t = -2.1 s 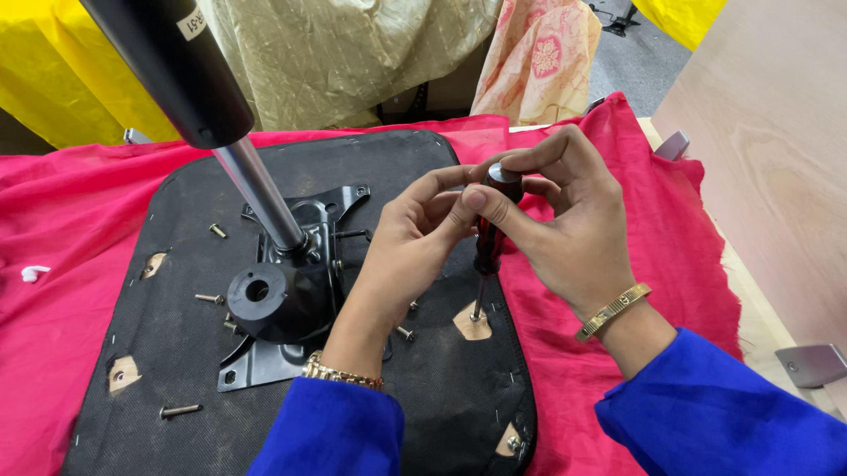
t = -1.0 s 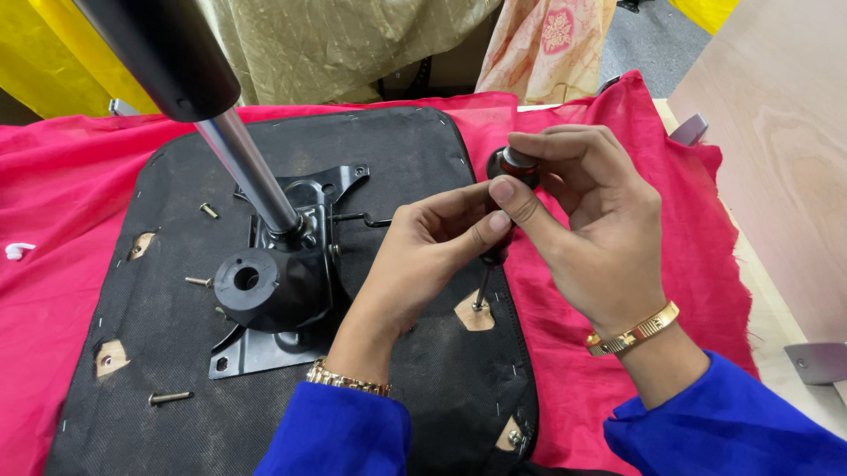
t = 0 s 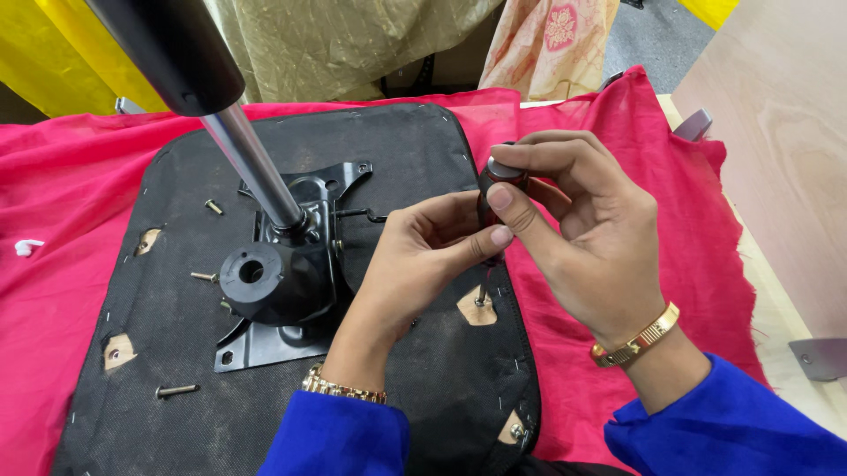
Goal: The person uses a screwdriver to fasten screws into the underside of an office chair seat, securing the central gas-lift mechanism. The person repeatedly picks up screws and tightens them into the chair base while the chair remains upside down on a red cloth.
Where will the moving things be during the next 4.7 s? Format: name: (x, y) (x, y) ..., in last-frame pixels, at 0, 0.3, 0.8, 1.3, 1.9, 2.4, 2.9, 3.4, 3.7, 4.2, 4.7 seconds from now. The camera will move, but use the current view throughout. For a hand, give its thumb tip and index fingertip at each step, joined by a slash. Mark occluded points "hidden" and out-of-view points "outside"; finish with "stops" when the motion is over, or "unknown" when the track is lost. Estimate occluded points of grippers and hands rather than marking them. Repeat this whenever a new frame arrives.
left hand: (500, 232)/(503, 198) (508, 234)/(515, 210) (518, 251)/(516, 219) (522, 249)/(517, 222) (524, 255)/(512, 213) (525, 257)/(516, 208) (522, 251)/(514, 202) (522, 255)/(510, 213) (512, 241)/(501, 227) (508, 240)/(514, 224) (508, 240)/(498, 245)
right hand: (500, 191)/(502, 151) (517, 181)/(497, 152) (514, 191)/(497, 161) (514, 184)/(506, 155) (498, 190)/(507, 152) (514, 181)/(520, 155) (511, 184)/(519, 154) (504, 189)/(509, 157) (513, 194)/(486, 162) (534, 179)/(500, 161) (507, 189)/(487, 161)

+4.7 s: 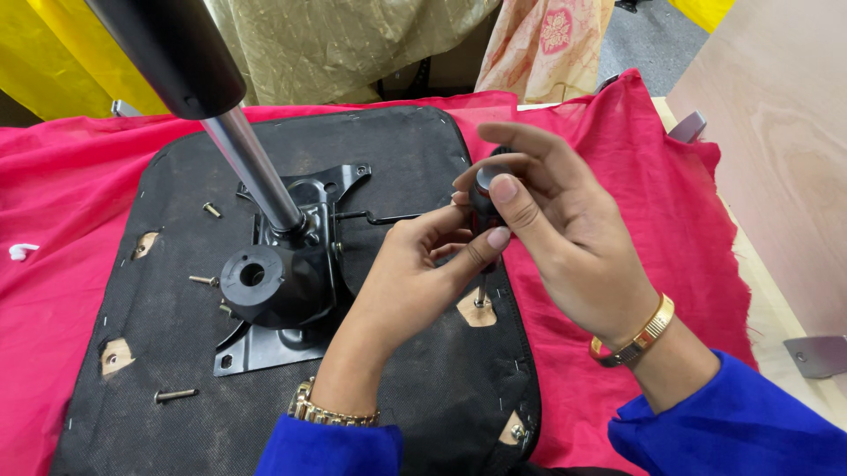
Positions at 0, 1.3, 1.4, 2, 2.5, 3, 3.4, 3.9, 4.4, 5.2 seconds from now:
black and red screwdriver: (487, 217) (518, 228) (520, 221) (495, 216) (498, 214) (497, 218) (495, 241) (498, 237) (490, 257) (475, 239)
left hand: (505, 239)/(495, 244) (528, 264)/(513, 234) (522, 254)/(512, 233) (516, 247)/(508, 237) (513, 230)/(505, 218) (503, 238)/(502, 214) (484, 235)/(483, 220) (506, 247)/(501, 225) (397, 198)/(404, 193) (363, 187)/(358, 193)
right hand: (503, 189)/(483, 160) (508, 201)/(527, 175) (510, 200)/(526, 170) (517, 181)/(505, 154) (516, 187)/(510, 154) (521, 191)/(513, 158) (508, 193)/(513, 175) (515, 194)/(502, 175) (483, 216)/(511, 183) (446, 239)/(481, 198)

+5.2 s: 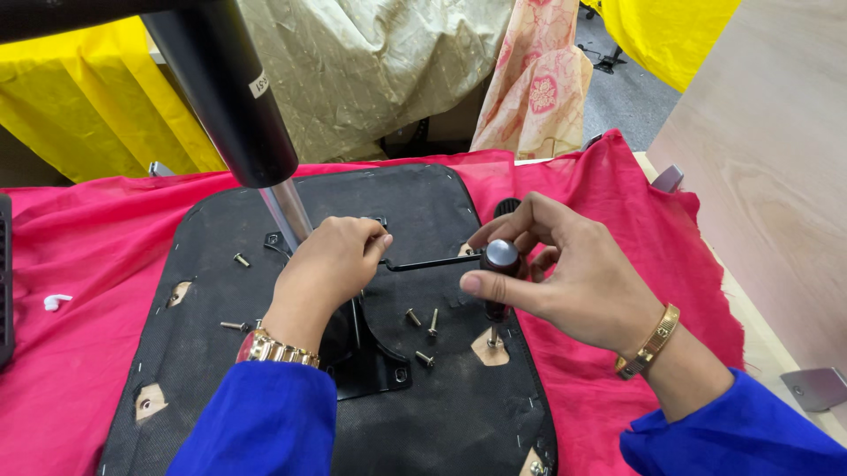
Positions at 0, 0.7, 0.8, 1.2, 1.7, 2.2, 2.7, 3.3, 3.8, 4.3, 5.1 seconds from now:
black and red screwdriver: (498, 280) (506, 278) (504, 268) (518, 278) (514, 274) (507, 281) (505, 283) (507, 281) (511, 279) (512, 254) (512, 256)
left hand: (390, 236)/(383, 241) (382, 232)/(376, 237) (383, 231)/(376, 236) (380, 234)/(376, 235) (379, 236)/(376, 239) (379, 239)/(374, 241) (377, 235)/(372, 236) (377, 235)/(372, 237) (432, 249)/(429, 225) (529, 272)/(516, 234) (523, 277)/(503, 234)
right hand: (473, 281)/(501, 244) (502, 253)/(511, 224) (510, 246)/(497, 214) (513, 257)/(515, 222) (504, 251)/(515, 213) (493, 256)/(507, 217) (489, 260)/(506, 224) (495, 253)/(496, 221) (494, 254)/(505, 220) (498, 248)/(507, 217) (504, 259)/(502, 230)

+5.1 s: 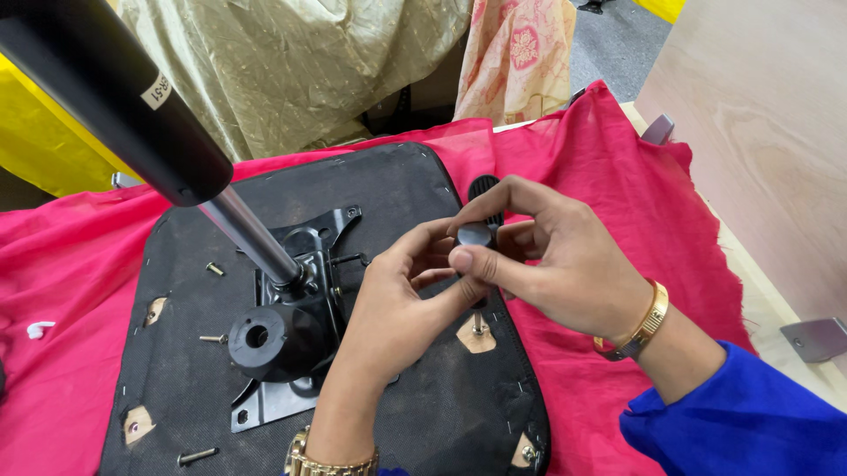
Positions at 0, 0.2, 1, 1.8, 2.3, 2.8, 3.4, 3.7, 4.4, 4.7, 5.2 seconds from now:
black and red screwdriver: (475, 251) (474, 253) (466, 259) (469, 251) (470, 243) (484, 249) (481, 253) (485, 254) (488, 257) (493, 258) (484, 261)
left hand: (488, 273)/(468, 225) (483, 274)/(467, 221) (492, 283)/(474, 214) (477, 258)/(453, 205) (479, 258)/(430, 188) (509, 262)/(463, 183) (490, 264)/(463, 197) (498, 273)/(478, 210) (500, 268)/(486, 227) (516, 283)/(504, 249) (511, 273)/(498, 254)
right hand: (462, 259)/(461, 224) (462, 258)/(455, 223) (460, 249)/(465, 219) (475, 239)/(460, 204) (477, 243)/(455, 200) (485, 252)/(466, 207) (486, 240)/(470, 210) (473, 256)/(478, 215) (485, 244)/(474, 210) (482, 245)/(490, 216) (490, 253)/(471, 216)

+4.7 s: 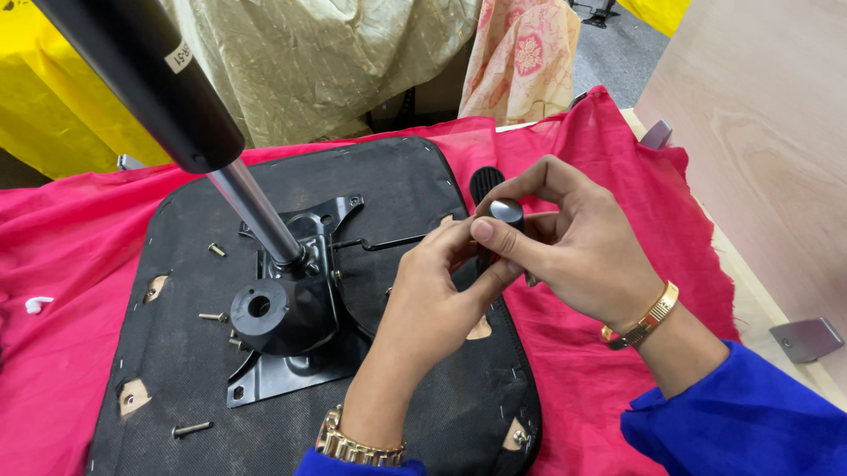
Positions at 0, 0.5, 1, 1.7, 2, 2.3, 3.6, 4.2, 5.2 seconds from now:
black and red screwdriver: (496, 238) (487, 241) (485, 235) (497, 244) (494, 239) (494, 247) (501, 251) (497, 247) (469, 257)
left hand: (517, 262)/(506, 231) (513, 254)/(501, 237) (508, 251)/(497, 228) (525, 268)/(500, 225) (514, 257)/(498, 234) (519, 276)/(504, 233) (517, 281)/(504, 252) (513, 288)/(506, 271) (492, 290)/(486, 275)
right hand: (487, 224)/(494, 198) (493, 232)/(476, 197) (501, 223)/(479, 190) (506, 222)/(488, 193) (504, 218)/(485, 189) (501, 226)/(501, 199) (493, 221)/(510, 195) (475, 230)/(494, 210) (477, 236)/(454, 210)

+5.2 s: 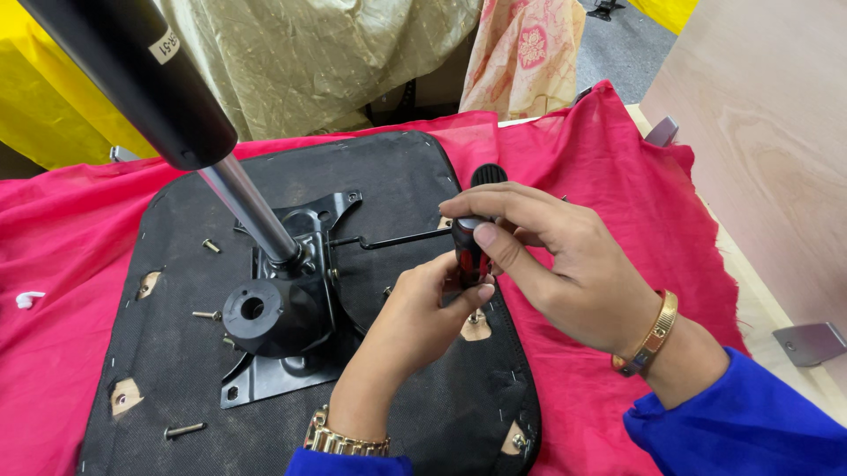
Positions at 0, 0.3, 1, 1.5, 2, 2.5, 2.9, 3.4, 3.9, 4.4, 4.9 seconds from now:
black and red screwdriver: (471, 257) (490, 249) (490, 257) (483, 259) (482, 259) (474, 256) (479, 252) (482, 249) (480, 259) (473, 264) (459, 282)
left hand: (493, 289)/(488, 274) (502, 288)/(492, 276) (516, 287)/(496, 272) (499, 293)/(481, 272) (496, 294)/(485, 279) (493, 292)/(487, 271) (500, 290)/(489, 275) (498, 296)/(486, 279) (506, 293)/(485, 270) (497, 295)/(484, 273) (497, 300)/(488, 265)
right hand: (480, 236)/(456, 208) (465, 228)/(494, 202) (466, 232)/(476, 207) (472, 235)/(477, 201) (478, 245)/(469, 205) (483, 234)/(458, 205) (469, 250)/(462, 207) (462, 254)/(478, 211) (473, 238)/(481, 204) (459, 241)/(453, 215) (457, 262)/(444, 243)

